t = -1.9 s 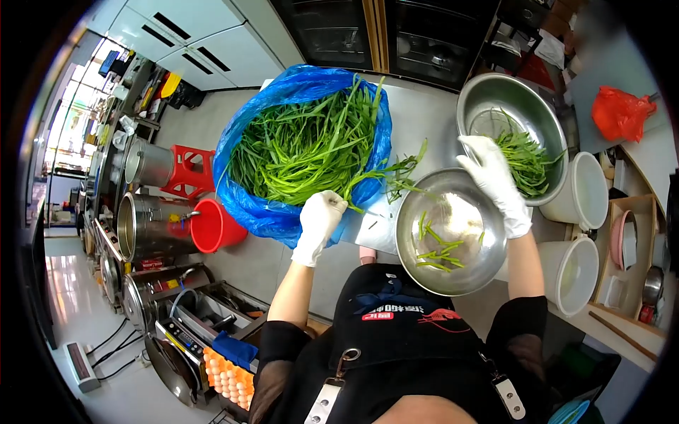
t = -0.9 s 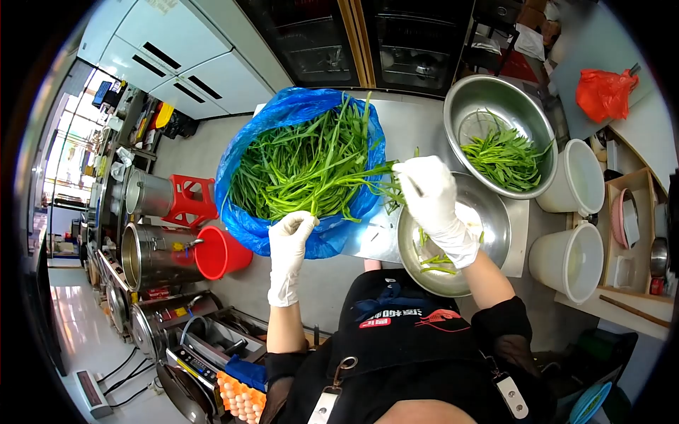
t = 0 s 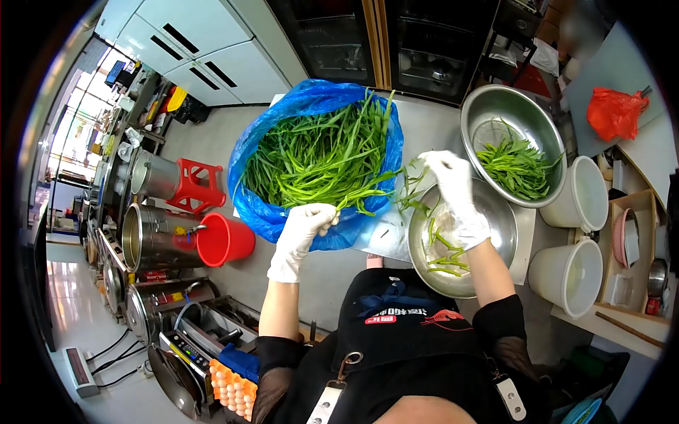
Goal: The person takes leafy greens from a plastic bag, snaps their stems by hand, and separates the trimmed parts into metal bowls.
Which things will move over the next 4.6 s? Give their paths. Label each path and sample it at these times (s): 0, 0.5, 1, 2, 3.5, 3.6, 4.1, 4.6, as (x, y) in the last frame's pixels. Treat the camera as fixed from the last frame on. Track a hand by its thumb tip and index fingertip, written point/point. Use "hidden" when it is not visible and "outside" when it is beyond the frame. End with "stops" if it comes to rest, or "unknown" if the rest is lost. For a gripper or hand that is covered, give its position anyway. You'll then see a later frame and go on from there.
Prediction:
water spinach stalk: (359, 194) (369, 217) (441, 246) hidden hidden hidden hidden hidden
water spinach stalk: hidden hidden hidden (305, 156) (364, 129) (362, 129) (373, 143) (384, 159)
bunch of trimmed leafy tips: (417, 185) (422, 187) (508, 190) (440, 209) (426, 178) (427, 180) (428, 184) (443, 160)
left hand: (334, 212)/(338, 216) (365, 216)/(368, 224) (440, 247)/(439, 230) (273, 179)/(270, 175) (317, 138)/(323, 141) (307, 134)/(317, 134) (335, 154)/(337, 151) (354, 166)/(355, 166)
right hand: (428, 161)/(422, 157) (379, 220)/(372, 209) (515, 152)/(506, 142) (436, 189)/(426, 188) (389, 147)/(386, 149) (395, 148)/(392, 150) (404, 153)/(399, 156) (425, 140)/(420, 131)

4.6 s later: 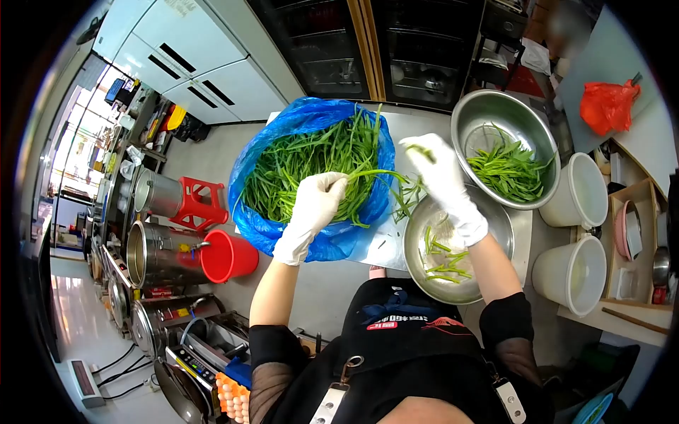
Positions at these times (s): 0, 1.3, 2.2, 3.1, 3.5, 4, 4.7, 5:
water spinach stalk: hidden (322, 189) (320, 166) (342, 183) (343, 166) (340, 184) (366, 182) (369, 181)
bunch of trimmed leafy tips: (430, 170) (474, 216) (426, 200) (412, 188) (415, 194) (427, 185) (445, 182) (448, 179)
left hand: (344, 181)/(347, 181) (299, 199)/(303, 191) (287, 187)/(289, 186) (321, 195)/(320, 186) (275, 160)/(269, 147) (314, 196)/(319, 196) (346, 196)/(344, 192) (352, 197)/(350, 193)
right hand: (411, 152)/(406, 143) (476, 178)/(468, 177) (395, 179)/(393, 177) (363, 185)/(358, 179) (380, 172)/(376, 166) (402, 156)/(402, 147) (405, 159)/(400, 151) (393, 177)/(392, 173)

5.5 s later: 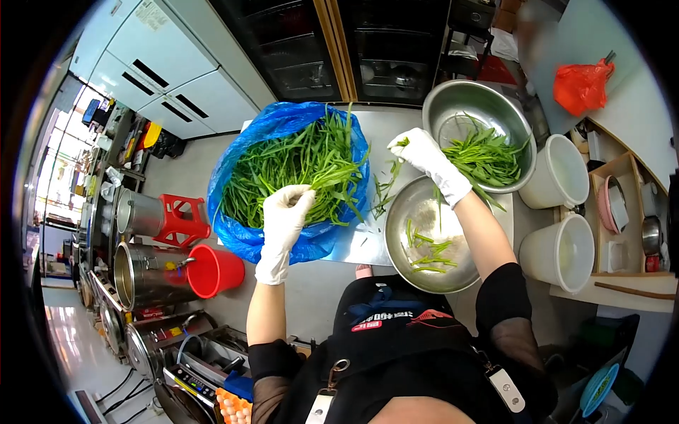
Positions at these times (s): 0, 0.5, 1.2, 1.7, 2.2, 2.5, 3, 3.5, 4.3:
water spinach stalk: hidden hidden (311, 181) (310, 173) (334, 179) (336, 182) (351, 200) (424, 245) hidden
bunch of trimmed leafy tips: (440, 170) (414, 166) (400, 182) (377, 204) (379, 207) (391, 176) (405, 195) (514, 182) (442, 216)
left hand: (312, 193)/(310, 190) (330, 196)/(326, 192) (280, 195)/(280, 188) (269, 192)/(273, 193) (302, 200)/(302, 200) (310, 194)/(313, 192) (343, 199)/(353, 201) (423, 253)/(427, 229) (257, 209)/(262, 203)
right hand: (393, 152)/(391, 149) (339, 188)/(331, 180) (380, 147)/(377, 151) (344, 183)/(343, 178) (366, 169)/(362, 170) (361, 160)/(360, 154) (363, 205)/(357, 194) (516, 147)/(512, 142) (438, 167)/(436, 169)

